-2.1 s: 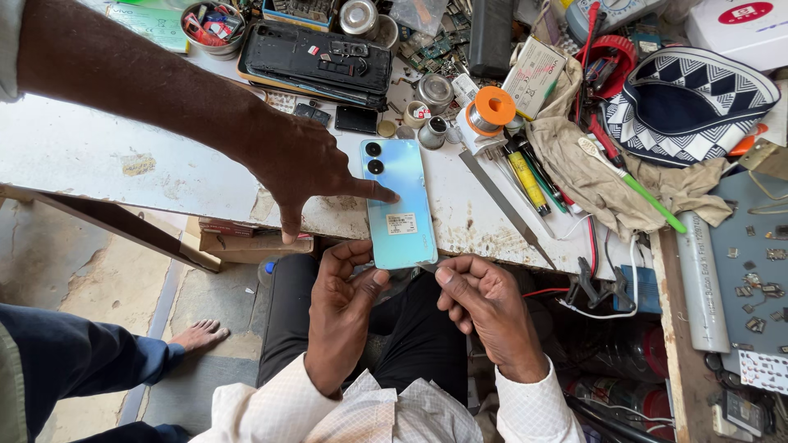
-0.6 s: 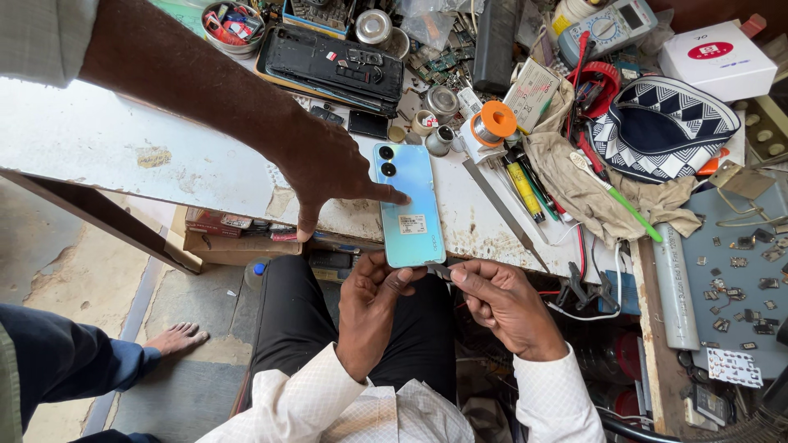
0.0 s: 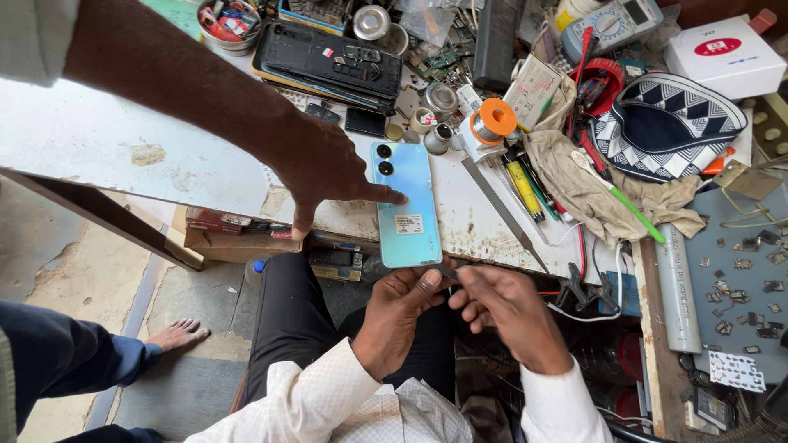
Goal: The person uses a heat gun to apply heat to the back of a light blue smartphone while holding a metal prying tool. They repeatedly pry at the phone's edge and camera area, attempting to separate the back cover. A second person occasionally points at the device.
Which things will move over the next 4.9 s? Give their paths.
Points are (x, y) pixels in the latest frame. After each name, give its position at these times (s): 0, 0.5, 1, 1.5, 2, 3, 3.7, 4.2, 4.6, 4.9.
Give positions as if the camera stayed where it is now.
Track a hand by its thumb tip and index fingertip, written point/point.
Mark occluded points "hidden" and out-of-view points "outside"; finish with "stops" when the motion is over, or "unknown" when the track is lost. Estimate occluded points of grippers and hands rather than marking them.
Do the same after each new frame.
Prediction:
flat metal prying tool: (441, 274) (423, 277) (449, 284) (457, 278) (449, 280) (438, 273) (442, 280) (442, 283) stops
black heat gun with hose: hidden outside (746, 319) (679, 292) (605, 263) (431, 256) (422, 277) (423, 289) (433, 278) (431, 282)
left hand: (434, 274)/(445, 268) (417, 282)/(426, 269) (449, 289)/(458, 273) (461, 283)/(469, 270) (452, 289)/(460, 272) (439, 283)/(448, 273) (443, 286)/(453, 277) (442, 289)/(453, 284) stops
right hand: (474, 278)/(462, 286) outside/(774, 370) outside outside outside/(720, 285) (535, 211)/(501, 234) (534, 223)/(506, 239) (494, 227)/(497, 245) (554, 223)/(516, 244) (521, 210)/(498, 244)

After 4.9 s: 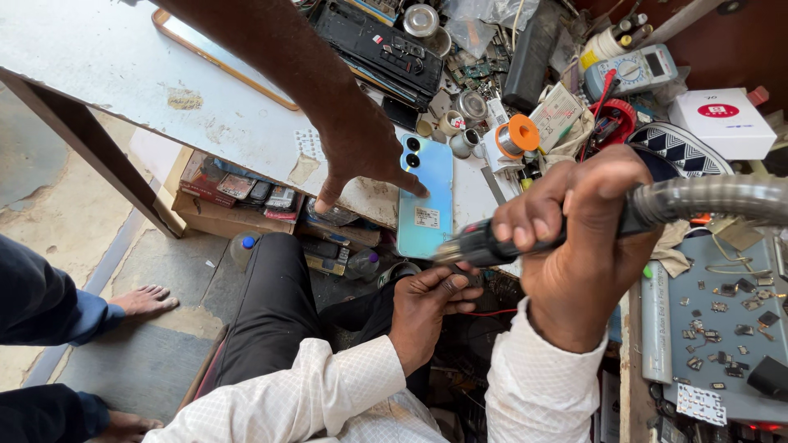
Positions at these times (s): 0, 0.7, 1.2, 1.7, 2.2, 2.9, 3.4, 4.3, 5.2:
flat metal prying tool: (462, 272) (462, 269) (458, 273) (451, 276) (443, 272) (446, 277) (422, 278) (433, 255) (395, 208)
black heat gun with hose: (517, 239) (515, 232) (500, 233) (496, 246) (476, 230) (549, 255) outside hidden hidden
left hand: (461, 276)/(471, 275) (462, 276)/(471, 272) (456, 278)/(464, 270) (447, 277)/(454, 278) (440, 278)/(449, 275) (443, 282)/(452, 272) (430, 285)/(436, 273) (405, 270)/(411, 254) (363, 201)/(362, 185)
right hand: (626, 179)/(576, 216) (642, 191)/(582, 216) (615, 184)/(566, 216) (582, 190)/(549, 220) (568, 187)/(532, 213) (761, 251)/(663, 262) outside (435, 267)/(448, 250) (413, 212)/(401, 221)

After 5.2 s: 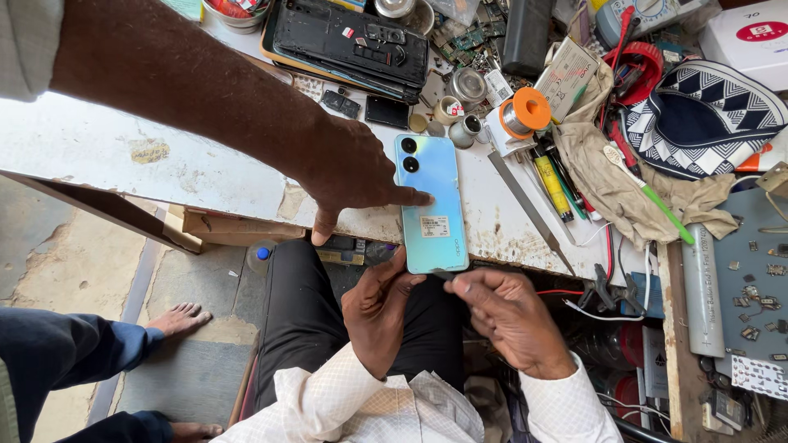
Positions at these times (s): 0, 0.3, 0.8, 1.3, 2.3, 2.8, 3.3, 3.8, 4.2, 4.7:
flat metal prying tool: (446, 276) (442, 277) (440, 279) (437, 284) (419, 291) (388, 319) (390, 334) (400, 342) (407, 349) (424, 349)
left hand: (410, 275)/(406, 258) (406, 282)/(402, 265) (413, 280)/(406, 255) (416, 284)/(409, 256) (396, 294)/(395, 268) (366, 310)/(374, 283) (379, 362)/(387, 342) (374, 363)/(386, 345) (390, 367)/(406, 356) (410, 378)/(424, 362)
right hand: (467, 281)/(454, 288) (461, 285)/(447, 290) (458, 288)/(444, 293) (451, 298)/(437, 299) (426, 300)/(413, 303) (392, 320)/(379, 323) (530, 357)/(460, 346) outside outside outside

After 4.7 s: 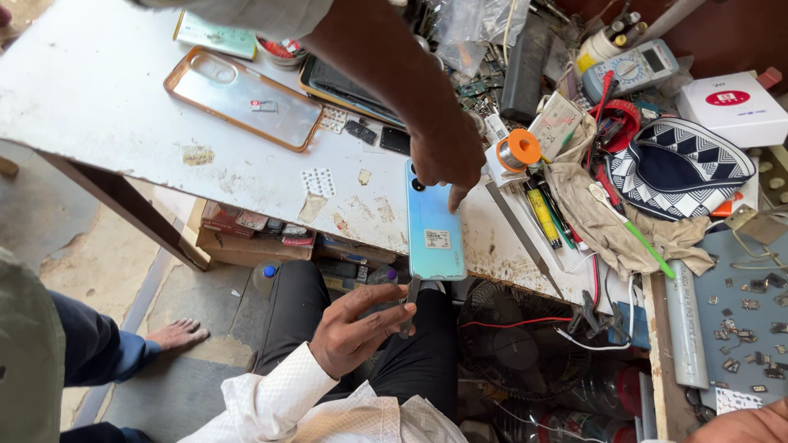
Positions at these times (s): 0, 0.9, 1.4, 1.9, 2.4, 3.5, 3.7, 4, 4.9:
flat metal prying tool: (411, 300) (379, 284) (378, 277) (374, 272) (371, 273) (370, 272) (368, 273) (365, 275) (371, 267)
black heat gun with hose: hidden (390, 221) (374, 182) (361, 152) (356, 165) (358, 157) (347, 156) (345, 175) (351, 149)
left hand: (398, 328)/(410, 305) (375, 309)/(377, 286) (375, 302)/(376, 277) (372, 298)/(371, 274) (368, 298)/(368, 273) (366, 298)/(366, 273) (363, 298)/(363, 273) (360, 301)/(360, 277) (364, 292)/(365, 268)
right hand: outside (628, 208)/(533, 203) (560, 138)/(502, 161) (530, 113)/(490, 149) (512, 109)/(481, 151) (508, 93)/(483, 150) (501, 95)/(476, 156) (495, 98)/(470, 158) (494, 78)/(473, 139)

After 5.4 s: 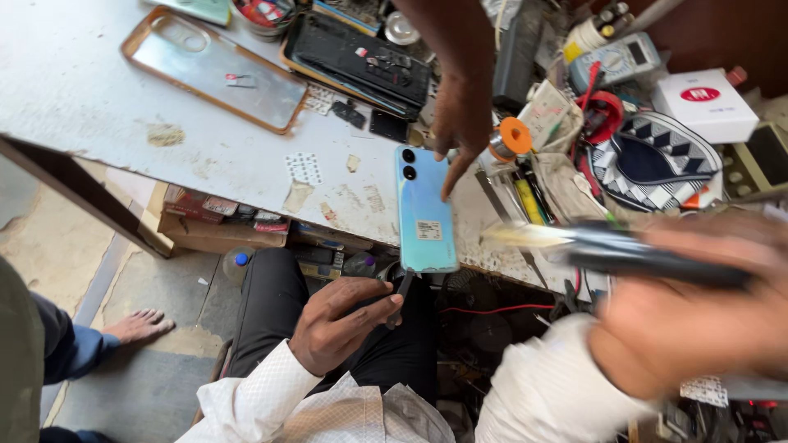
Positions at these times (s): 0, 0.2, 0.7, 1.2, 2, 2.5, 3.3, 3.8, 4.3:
light blue smartphone: (426, 209) (426, 209) (426, 209) (426, 209) (426, 209) (427, 225) (397, 222) (407, 220) (412, 218)
flat metal prying tool: (403, 293) (404, 305) (376, 314) (385, 310) (401, 301) (431, 295) (422, 291) (432, 289) (435, 287)
black heat gun with hose: (616, 252) (701, 311) outside outside hidden hidden hidden hidden hidden
left hand: (388, 313)/(398, 291) (386, 326)/(400, 306) (358, 333)/(372, 315) (372, 328)/(387, 312) (385, 201)/(405, 157) (397, 229)/(397, 185) (366, 238)/(349, 186) (395, 269)/(378, 178) (401, 266)/(383, 176)
right hand: outside/(722, 279) outside outside outside/(778, 422) (412, 302)/(406, 302) (441, 306)/(432, 304) (434, 297)/(424, 300) (442, 293)/(432, 298) (449, 293)/(436, 296)

